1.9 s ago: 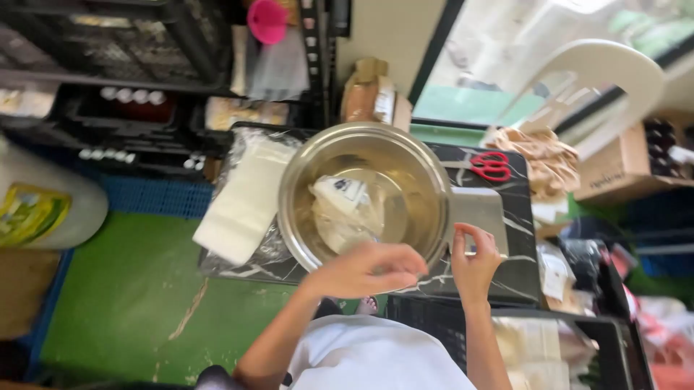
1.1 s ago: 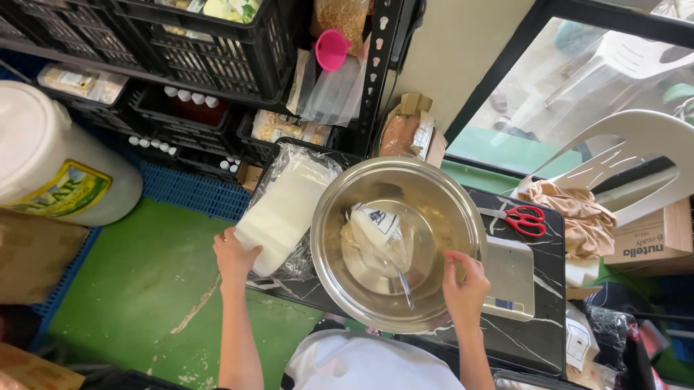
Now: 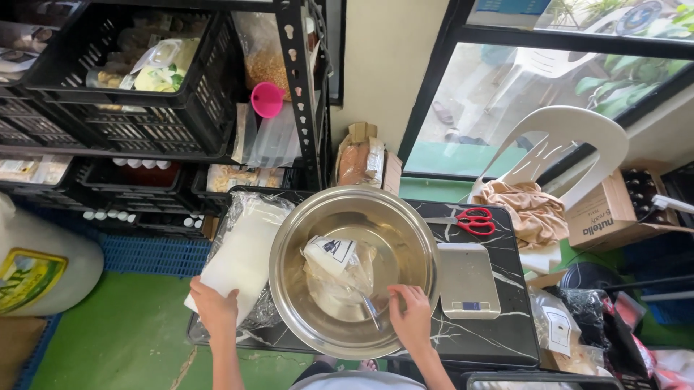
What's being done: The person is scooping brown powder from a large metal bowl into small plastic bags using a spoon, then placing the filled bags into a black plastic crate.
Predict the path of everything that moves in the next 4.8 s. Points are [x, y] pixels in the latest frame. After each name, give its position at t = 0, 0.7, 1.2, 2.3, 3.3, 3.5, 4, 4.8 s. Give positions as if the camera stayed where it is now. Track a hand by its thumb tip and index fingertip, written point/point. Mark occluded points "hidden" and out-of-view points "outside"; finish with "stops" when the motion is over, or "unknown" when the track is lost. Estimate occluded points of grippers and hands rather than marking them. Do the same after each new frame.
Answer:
frosted plastic pouch: hidden hidden hidden [336, 263] [351, 264] [348, 260] [334, 268] [349, 279]
left hand: [235, 290]/[196, 280] [240, 290]/[201, 274] [240, 290]/[200, 276] [377, 301]/[376, 309] [375, 311]/[366, 319] [375, 308]/[367, 312] [371, 310]/[365, 316] [375, 302]/[363, 314]
right hand: [395, 295]/[387, 290] [394, 294]/[388, 289] [394, 293]/[387, 289] [354, 326]/[355, 314] [375, 320]/[371, 315] [377, 319]/[380, 320] [388, 312]/[397, 322] [398, 303]/[407, 321]

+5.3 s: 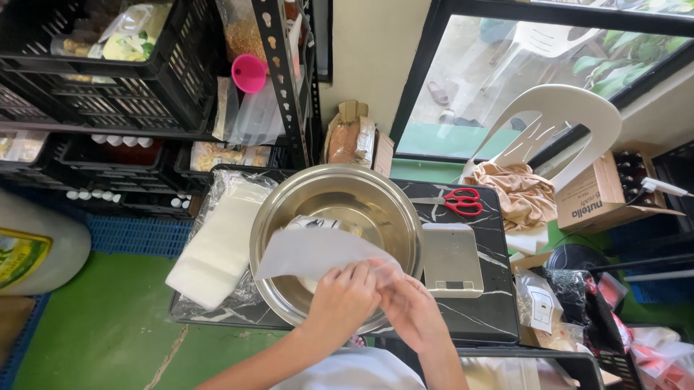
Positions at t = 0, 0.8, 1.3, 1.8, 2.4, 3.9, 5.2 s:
frosted plastic pouch: [323, 255] [395, 274] [404, 296] [405, 313] [389, 262] [295, 300] [267, 288]
labelled plastic bag of brown powder: [314, 225] [314, 225] [314, 225] [314, 225] [314, 225] [314, 225] [293, 252]
left hand: [365, 283]/[366, 288] [410, 328]/[404, 316] [361, 257]/[364, 234] [360, 252]/[358, 261] [334, 234]/[330, 237] [310, 264]/[318, 266] [277, 238]/[300, 248]
right hand: [391, 275]/[371, 271] [397, 264]/[395, 234] [404, 271]/[373, 250] [394, 307]/[372, 287] [409, 301]/[413, 278] [346, 253]/[345, 248] [354, 243]/[359, 230]

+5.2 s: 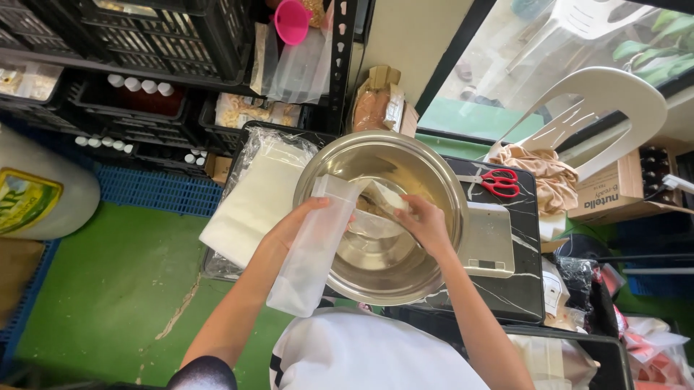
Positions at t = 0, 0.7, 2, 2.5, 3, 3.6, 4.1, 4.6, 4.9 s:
frosted plastic pouch: [314, 247] [281, 268] [313, 232] [317, 241] [311, 260] [304, 272] [326, 227] [320, 206] [339, 201]
labelled plastic bag of brown powder: [375, 210] [371, 239] [381, 231] [378, 216] [382, 210] stops
long metal spoon: hidden hidden [409, 252] [412, 229] [410, 236] [417, 225] [429, 227] [444, 220] [465, 211]
left hand: [329, 197]/[348, 210] [302, 214]/[320, 221] [361, 216]/[363, 215] [345, 204]/[354, 202] [288, 224]/[305, 185] [270, 250]/[291, 194] [340, 263]/[324, 178] [340, 239]/[341, 172] [347, 234]/[356, 167]
right hand: [395, 210]/[400, 198] [405, 227]/[397, 229] [413, 261]/[404, 257] [420, 227]/[414, 227] [432, 233]/[418, 232] [448, 225]/[434, 222] [471, 227]/[453, 225] [496, 217]/[477, 216] [528, 208]/[505, 207]

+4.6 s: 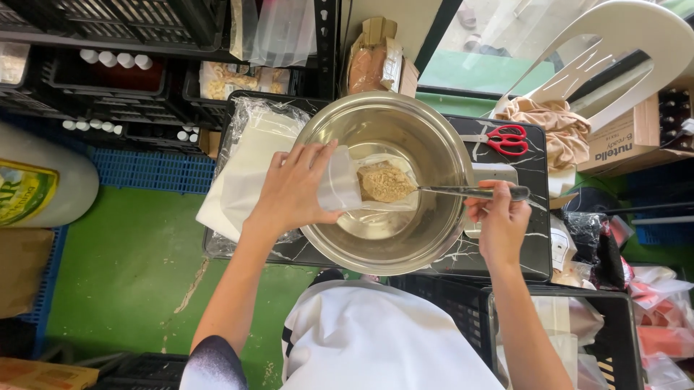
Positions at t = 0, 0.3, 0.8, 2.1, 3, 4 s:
frosted plastic pouch: [314, 184] [334, 177] [366, 187] [314, 193] [318, 190] [346, 192]
long metal spoon: [447, 190] [469, 179] [444, 171] [399, 191] [416, 194] [491, 183]
left hand: [339, 217]/[334, 146] [345, 211]/[349, 140] [380, 227]/[392, 139] [331, 224]/[288, 144] [331, 222]/[300, 145] [356, 221]/[348, 155]
right hand: [503, 184]/[482, 184] [538, 172]/[512, 173] [482, 162]/[456, 164] [414, 196]/[407, 194] [446, 189]/[431, 189] [553, 170]/[532, 175]

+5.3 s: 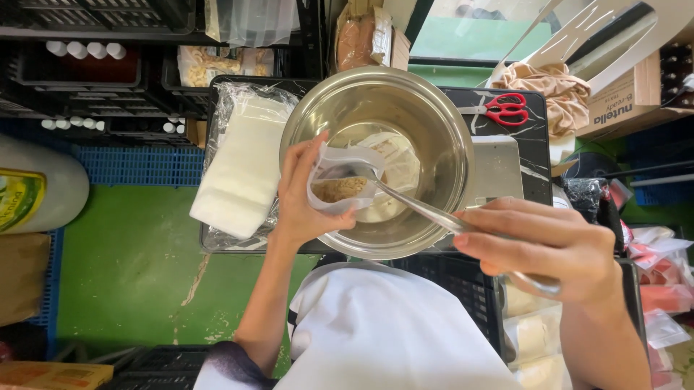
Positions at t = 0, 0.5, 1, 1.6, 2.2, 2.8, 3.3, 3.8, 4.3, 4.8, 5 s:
frosted plastic pouch: [340, 181] [339, 185] [315, 183] [285, 183] [277, 177] [311, 175] [345, 175] [353, 179] [371, 177] [373, 184] [376, 185]
long metal spoon: [434, 214] [499, 175] [386, 184] [408, 171] [409, 180] [425, 170] [446, 172] [483, 171] [529, 134] [487, 131] [431, 153]
left hand: [350, 204]/[324, 137] [351, 207]/[319, 144] [328, 206]/[284, 141] [306, 207]/[248, 141] [301, 207]/[246, 133] [332, 207]/[279, 125] [357, 209]/[330, 131] [364, 207]/[346, 137] [380, 208]/[369, 135] [383, 212]/[375, 137] [386, 214]/[380, 141]
right hand: [479, 257]/[460, 241] [618, 188]/[591, 176] [394, 207]/[388, 200] [432, 158]/[424, 165] [430, 169]/[420, 171] [461, 158]/[449, 159] [493, 160]/[478, 162] [542, 155]/[531, 160] [604, 104]/[580, 117] [537, 93]/[517, 106] [467, 132]/[449, 139]

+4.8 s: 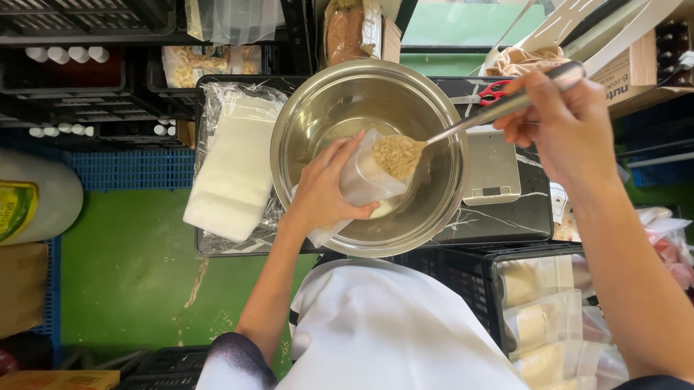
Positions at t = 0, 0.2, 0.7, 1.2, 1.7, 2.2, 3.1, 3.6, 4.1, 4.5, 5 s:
frosted plastic pouch: [363, 179] [366, 180] [361, 187] [331, 195] [327, 195] [324, 197] [337, 186] [345, 180] [350, 176] [351, 181] [346, 194]
long metal spoon: [477, 119] [420, 146] [393, 218] [387, 243] [514, 167] [399, 166] [420, 168] [438, 172] [500, 147] [478, 115] [387, 187]
left hand: [375, 207]/[363, 131] [378, 209]/[368, 134] [379, 219]/[339, 145] [350, 218]/[296, 162] [347, 227]/[287, 158] [343, 228]/[283, 156] [356, 217]/[304, 143] [362, 209]/[317, 135] [365, 206]/[325, 134] [369, 207]/[327, 134] [338, 199]/[321, 147]
right hand: [527, 78]/[507, 92] [455, 122]/[437, 131] [397, 229]/[379, 223] [425, 296]/[413, 268] [600, 162]/[570, 161] [401, 166]/[394, 166] [456, 156]/[443, 157] [487, 163]/[473, 163] [571, 130]/[569, 138] [551, 67]/[532, 83] [384, 190]/[370, 185]

